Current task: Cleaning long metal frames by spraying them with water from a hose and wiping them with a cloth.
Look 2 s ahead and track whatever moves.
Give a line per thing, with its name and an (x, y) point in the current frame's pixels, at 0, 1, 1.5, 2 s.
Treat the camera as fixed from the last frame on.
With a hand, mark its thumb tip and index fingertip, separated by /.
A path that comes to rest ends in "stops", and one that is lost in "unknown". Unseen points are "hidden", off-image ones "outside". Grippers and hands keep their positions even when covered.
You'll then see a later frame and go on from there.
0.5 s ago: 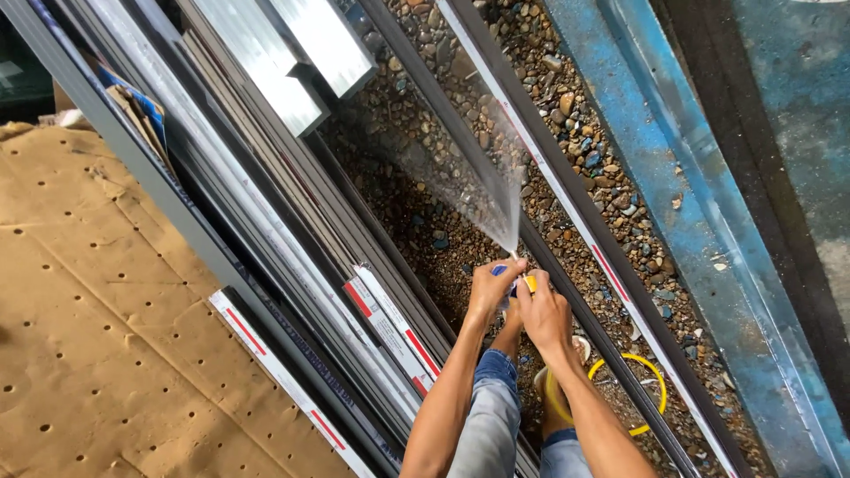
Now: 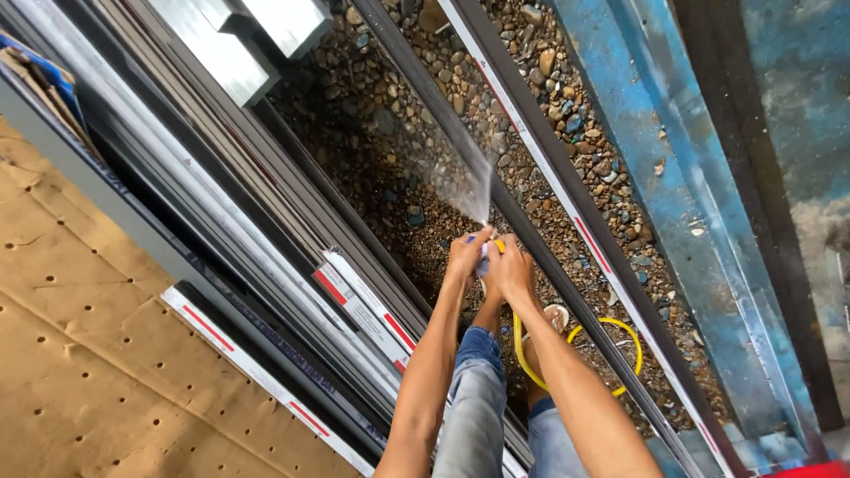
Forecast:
yellow hose with spray nozzle: (498, 247) (468, 219) (464, 214) (458, 222)
white and blue cloth: (481, 260) (456, 231) stops
left hand: (494, 228)/(493, 238) (461, 205)/(462, 213) (455, 201)/(464, 206) (450, 207)/(462, 209)
right hand: (486, 244)/(492, 245) (456, 214)/(464, 218) (454, 211)/(459, 213) (461, 210)/(458, 219)

